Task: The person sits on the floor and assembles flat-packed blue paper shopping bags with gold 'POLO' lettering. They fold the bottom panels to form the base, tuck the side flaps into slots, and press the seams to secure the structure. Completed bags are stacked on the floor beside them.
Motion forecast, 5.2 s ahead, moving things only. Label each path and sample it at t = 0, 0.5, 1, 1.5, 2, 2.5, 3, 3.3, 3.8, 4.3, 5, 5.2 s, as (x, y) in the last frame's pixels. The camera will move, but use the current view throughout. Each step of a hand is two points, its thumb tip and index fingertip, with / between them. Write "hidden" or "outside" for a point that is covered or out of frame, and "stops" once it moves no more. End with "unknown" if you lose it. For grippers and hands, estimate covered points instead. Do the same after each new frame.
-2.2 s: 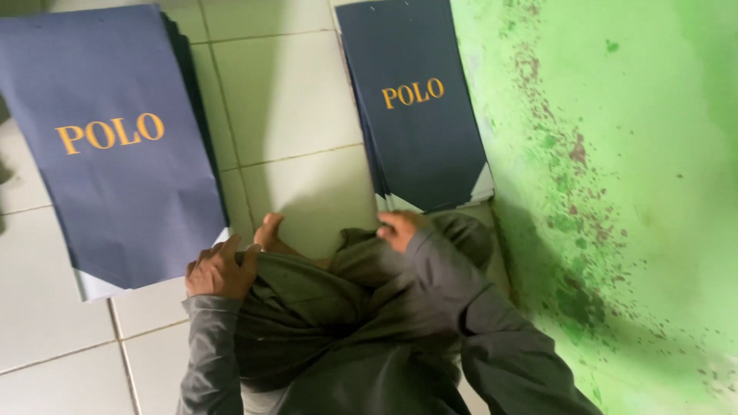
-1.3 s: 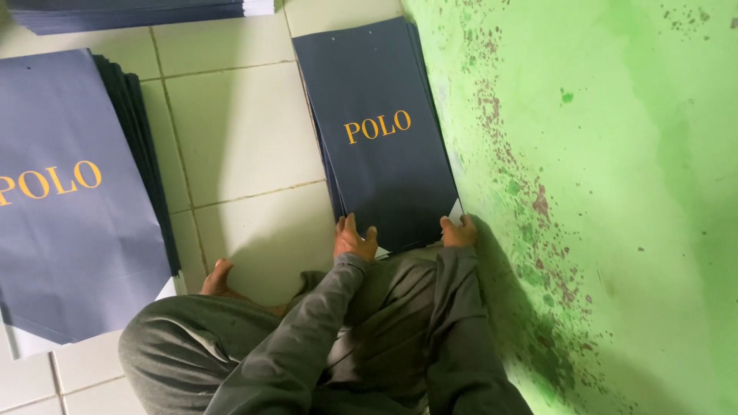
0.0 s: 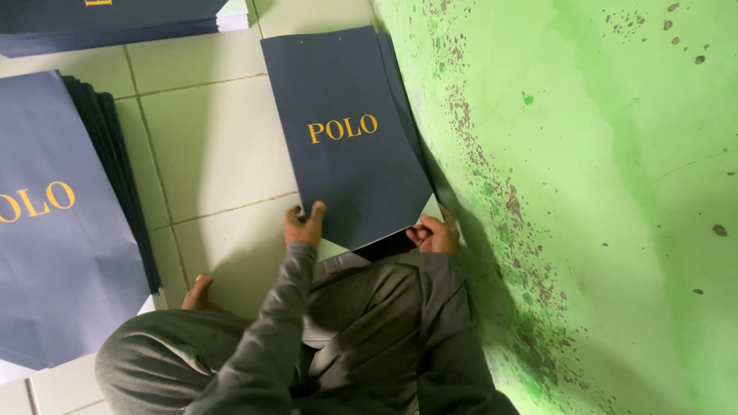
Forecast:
navy POLO paper bag: (345, 141) (284, 186) (207, 149) (195, 225) (157, 323) (161, 314) (159, 318) (163, 329) (141, 306) (152, 281) (157, 264) (193, 256)
left hand: (322, 204)/(300, 207) (251, 245)/(236, 233) (192, 270)/(166, 261) (53, 316)/outside outside outside outside outside outside outside outside outside/(84, 390)
right hand: (423, 214)/(435, 206) (338, 228)/(355, 207) (308, 225)/(311, 211) (303, 228)/(306, 206) (247, 348)/(260, 341) outside/(170, 402) (156, 355)/(183, 283) (122, 365)/(139, 326) (86, 284)/(70, 278) (102, 216)/(114, 219) (253, 275)/(268, 259) (287, 273)/(273, 247)

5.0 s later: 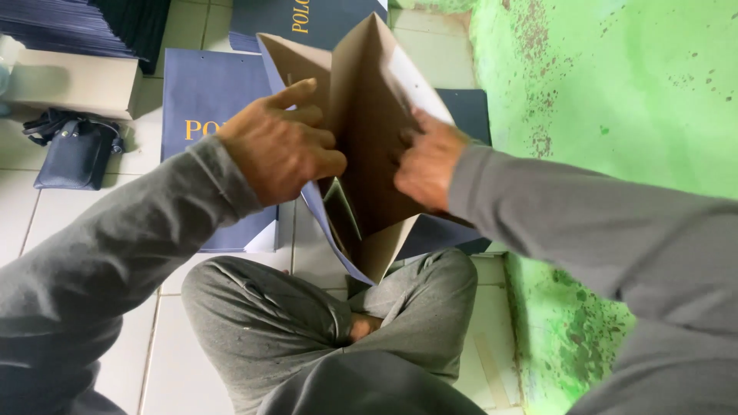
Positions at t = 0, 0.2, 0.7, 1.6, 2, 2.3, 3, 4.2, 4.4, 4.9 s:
navy POLO paper bag: (363, 161) (376, 168) (378, 169) (373, 137) (421, 160) (408, 147) (384, 136) (373, 141) (377, 137) (369, 137)
left hand: (311, 158)/(316, 166) (317, 215)/(331, 201) (238, 174)/(244, 174) (243, 150)/(282, 129) (384, 192)/(366, 194) (366, 183)/(347, 178) (329, 147)/(303, 156) (266, 143)/(282, 143) (265, 130)/(283, 121) (251, 139)/(266, 135)
right hand: (415, 181)/(421, 178) (413, 205)/(401, 193) (464, 198)/(477, 191) (466, 144)/(448, 139) (442, 141)/(445, 142) (462, 145)/(467, 140) (494, 181)/(466, 148) (518, 151)/(478, 158) (519, 153)/(471, 156) (528, 158)/(463, 165)

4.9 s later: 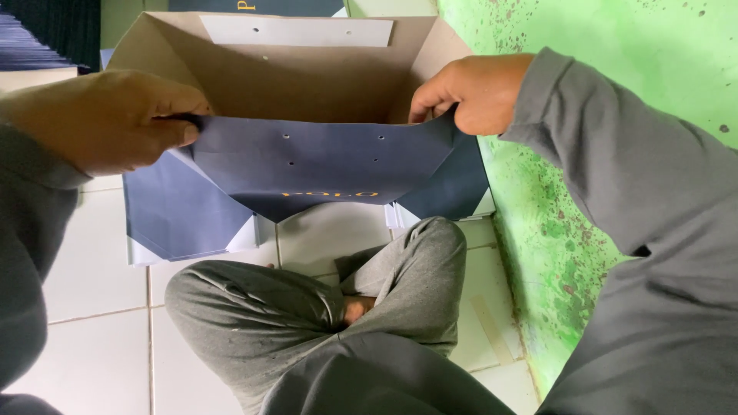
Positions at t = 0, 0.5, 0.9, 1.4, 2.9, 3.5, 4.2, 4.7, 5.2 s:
navy POLO paper bag: (309, 115) (309, 116) (312, 107) (314, 112) (302, 106) (308, 112) (306, 117) (312, 111) (327, 125)
left hand: (177, 136)/(197, 129) (200, 110)/(221, 96) (292, 166)/(270, 85) (286, 165)/(272, 102) (271, 152)/(258, 103) (288, 161)/(282, 141) (302, 157)/(294, 161) (303, 171)/(294, 152) (256, 143)/(245, 144)
right hand: (482, 114)/(419, 132) (416, 103)/(418, 108) (414, 108)/(416, 110) (450, 111)/(401, 96) (401, 153)/(394, 95) (380, 134)/(393, 138) (346, 152)/(347, 145) (337, 148)/(337, 146) (410, 128)/(400, 137)

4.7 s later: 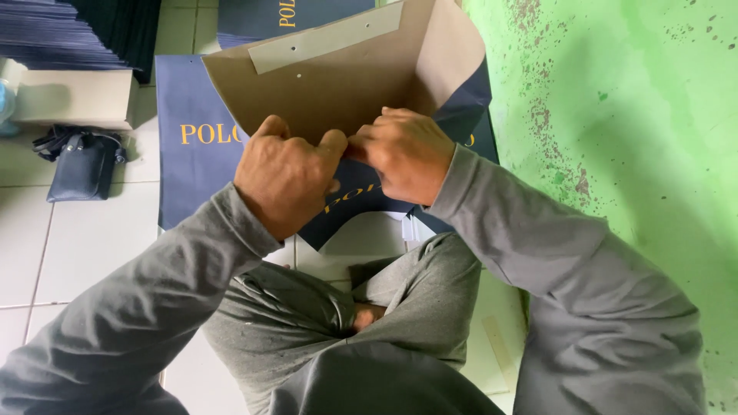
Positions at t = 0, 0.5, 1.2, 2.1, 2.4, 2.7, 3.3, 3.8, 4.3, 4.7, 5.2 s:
navy POLO paper bag: (346, 121) (358, 135) (368, 136) (385, 127) (374, 142) (358, 142) (348, 155) (351, 161) (350, 167) stops
left hand: (332, 176)/(327, 157) (294, 147)/(282, 146) (332, 194)/(313, 189) (312, 115)/(314, 101) (327, 140)/(324, 139) (345, 148)/(334, 133) (313, 172)/(255, 163) (244, 215)/(270, 185) (229, 206)/(245, 192) (256, 181)/(252, 173) (225, 173)/(255, 166)
right hand: (365, 157)/(366, 155) (437, 144)/(427, 152) (475, 160)/(441, 139) (486, 154)/(479, 146) (494, 133)/(478, 102) (430, 152)/(418, 126) (435, 147)/(449, 134) (462, 153)/(455, 136) (490, 167)/(458, 153) (472, 168)/(447, 162) (478, 168)/(447, 158)

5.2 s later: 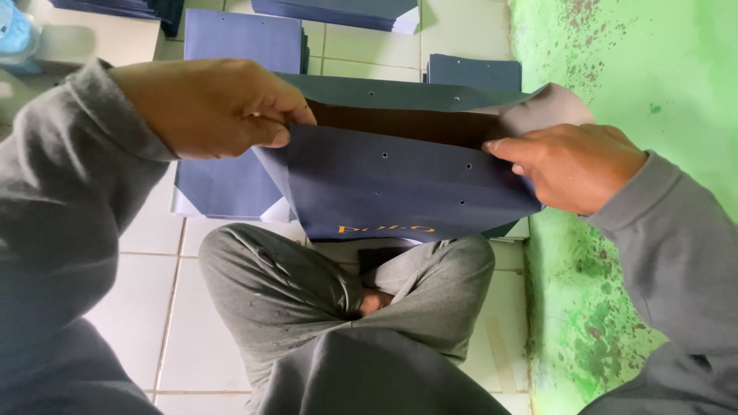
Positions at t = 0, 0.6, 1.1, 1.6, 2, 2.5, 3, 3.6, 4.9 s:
navy POLO paper bag: (398, 152) (394, 148) (385, 139) (389, 139) (389, 141) (392, 144) (394, 148) (400, 137) (419, 142)
left hand: (273, 138)/(302, 134) (366, 194)/(346, 106) (357, 173)/(345, 117) (354, 169)/(346, 124) (357, 173)/(345, 135) (347, 163)/(343, 128) (353, 172)/(350, 131) (357, 171)/(356, 134) (377, 112)/(383, 63)
right hand: (530, 165)/(496, 150) (524, 155)/(488, 145) (543, 181)/(487, 144) (555, 175)/(504, 151) (528, 167)/(501, 147) (558, 213)/(482, 153) (549, 190)/(501, 161) (472, 187)/(478, 152) (437, 196)/(433, 194)

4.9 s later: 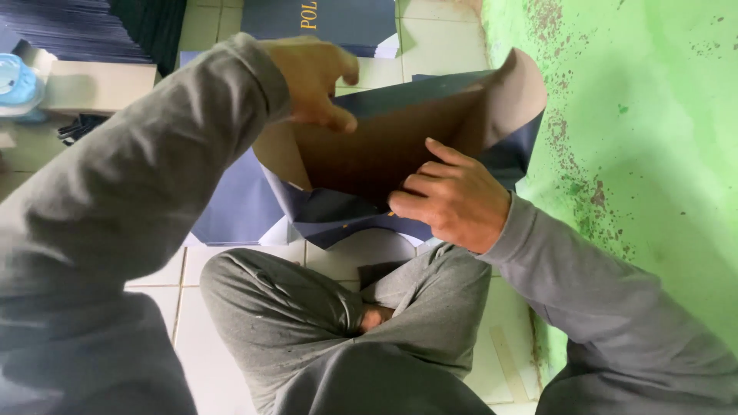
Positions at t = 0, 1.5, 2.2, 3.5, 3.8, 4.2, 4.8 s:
navy POLO paper bag: (386, 156) (398, 139) (383, 145) (382, 153) (373, 158) (389, 167) (378, 145)
left hand: (345, 131)/(349, 86) (294, 216)/(307, 206) (332, 210)/(344, 169) (333, 232)/(308, 234) (381, 257)/(352, 231) (377, 261)/(337, 251) (375, 227)/(362, 227)
right hand: (408, 204)/(405, 203) (486, 166)/(467, 170) (438, 228)/(441, 174) (436, 227)/(453, 217) (417, 245)/(433, 241) (415, 257)/(427, 247) (420, 222)/(427, 216)

